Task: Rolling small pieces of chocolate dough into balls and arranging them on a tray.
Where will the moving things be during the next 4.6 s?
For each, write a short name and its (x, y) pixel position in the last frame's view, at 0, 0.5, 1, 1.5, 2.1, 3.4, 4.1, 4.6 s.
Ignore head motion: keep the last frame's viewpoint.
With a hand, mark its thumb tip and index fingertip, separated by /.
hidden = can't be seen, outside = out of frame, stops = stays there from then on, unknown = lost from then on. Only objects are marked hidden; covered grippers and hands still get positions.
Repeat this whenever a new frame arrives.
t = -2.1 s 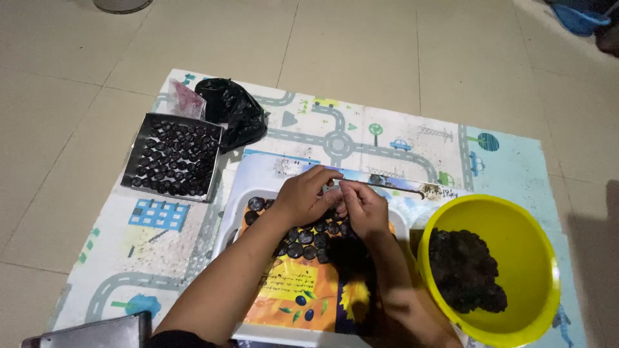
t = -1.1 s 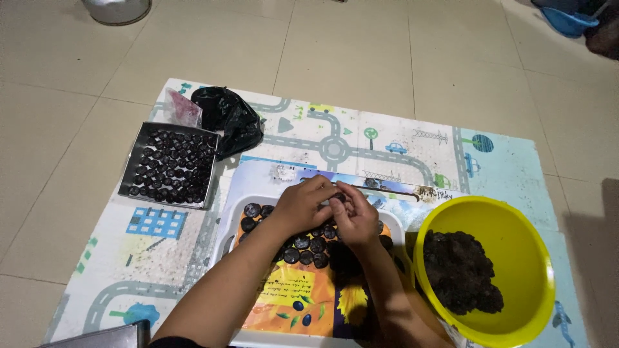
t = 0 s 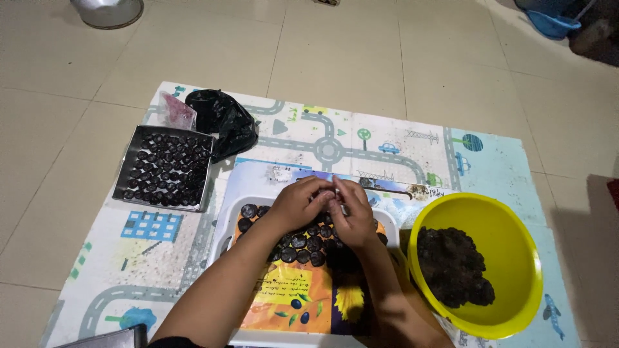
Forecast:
left hand: (329, 194)/(333, 186) (336, 203)/(334, 197) (333, 201)/(331, 216) (332, 195)/(337, 211) (332, 193)/(336, 210) (331, 195)/(331, 209) (329, 199)/(331, 206) (328, 203)/(326, 209)
right hand: (330, 201)/(333, 175) (325, 202)/(331, 184) (329, 201)/(328, 186) (328, 204)/(330, 190) (328, 206)/(328, 191) (325, 208)/(329, 192) (326, 205)/(330, 181) (324, 208)/(323, 189)

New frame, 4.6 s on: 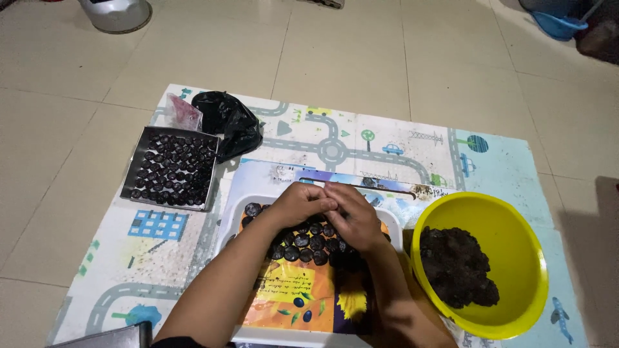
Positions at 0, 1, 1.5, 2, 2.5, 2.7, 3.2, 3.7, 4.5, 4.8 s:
left hand: (330, 204)/(327, 210) (334, 200)/(339, 208) (332, 199)/(335, 207) (332, 204)/(327, 211) (336, 198)/(333, 213) (334, 202)/(329, 206) (335, 201)/(333, 214) stops

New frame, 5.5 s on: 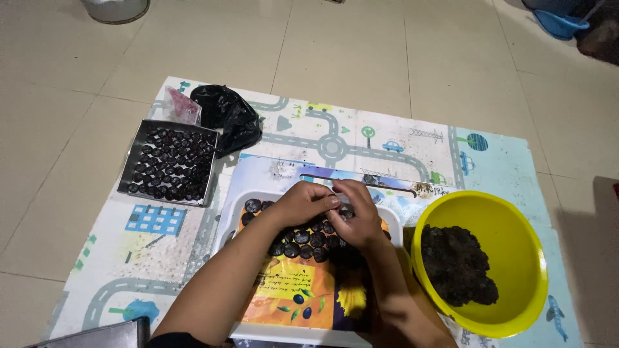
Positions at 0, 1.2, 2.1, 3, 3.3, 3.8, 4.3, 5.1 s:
small dark chocolate dough piece: (339, 197) (341, 202) (328, 181) (333, 191) (335, 195) (337, 200) (337, 202) (330, 187)
left hand: (335, 201)/(336, 208) (338, 201)/(331, 211) (329, 188)/(337, 170) (331, 192)/(329, 198) (330, 194)/(327, 204) (333, 198)/(327, 210) (335, 200)/(328, 211) (331, 190)/(336, 190)
right hand: (328, 205)/(334, 183) (331, 202)/(333, 191) (330, 202)/(345, 177) (332, 200)/(340, 177) (330, 202)/(337, 180) (329, 202)/(330, 186) (329, 203)/(328, 186) (332, 199)/(338, 177)

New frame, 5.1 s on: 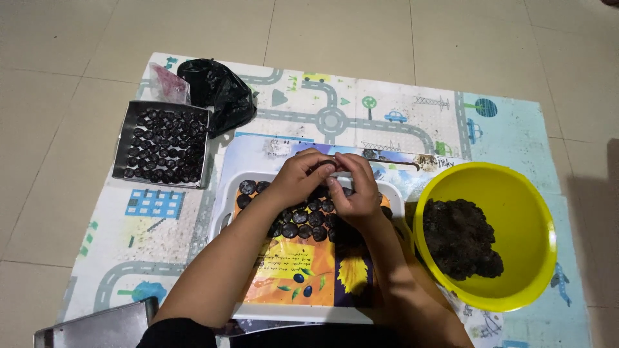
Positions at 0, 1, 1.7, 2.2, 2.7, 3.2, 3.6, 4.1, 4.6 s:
right hand: (331, 176)/(337, 152) (338, 171)/(337, 163) (338, 172)/(334, 167) (337, 174)/(333, 170) (340, 171)/(341, 161) (336, 173)/(339, 159) (337, 173)/(339, 163) stops

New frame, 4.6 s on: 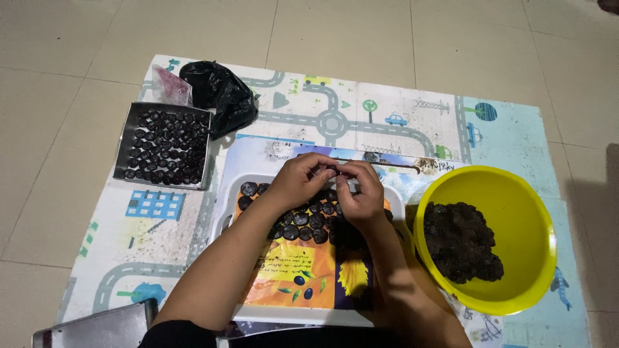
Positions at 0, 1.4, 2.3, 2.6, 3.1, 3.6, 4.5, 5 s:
left hand: (329, 173)/(334, 163) (332, 170)/(334, 165) (334, 176)/(333, 181) (335, 182)/(331, 185) (338, 186)/(332, 194) (336, 181)/(331, 189) (332, 170)/(331, 175) (331, 170)/(328, 175)
right hand: (340, 176)/(337, 167) (336, 176)/(333, 175) (351, 171)/(337, 179) (345, 172)/(339, 184) (347, 173)/(332, 175) stops

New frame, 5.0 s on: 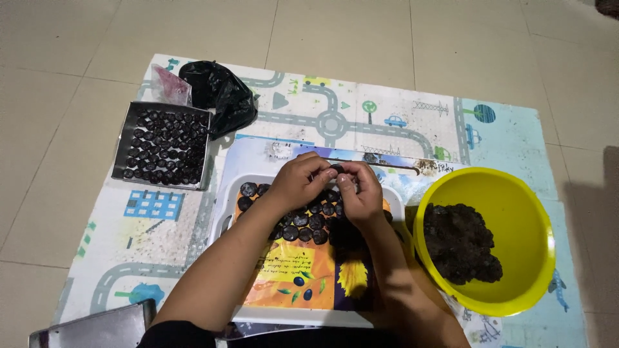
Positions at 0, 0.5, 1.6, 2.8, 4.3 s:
left hand: (331, 170)/(328, 175) (332, 173)/(331, 171) (333, 171)/(335, 167) (331, 166)/(333, 159) (326, 161)/(328, 155)
right hand: (341, 174)/(336, 172) (345, 178)/(339, 174) (343, 180)/(344, 170) (346, 198)/(353, 197) (489, 152)/(566, 82)

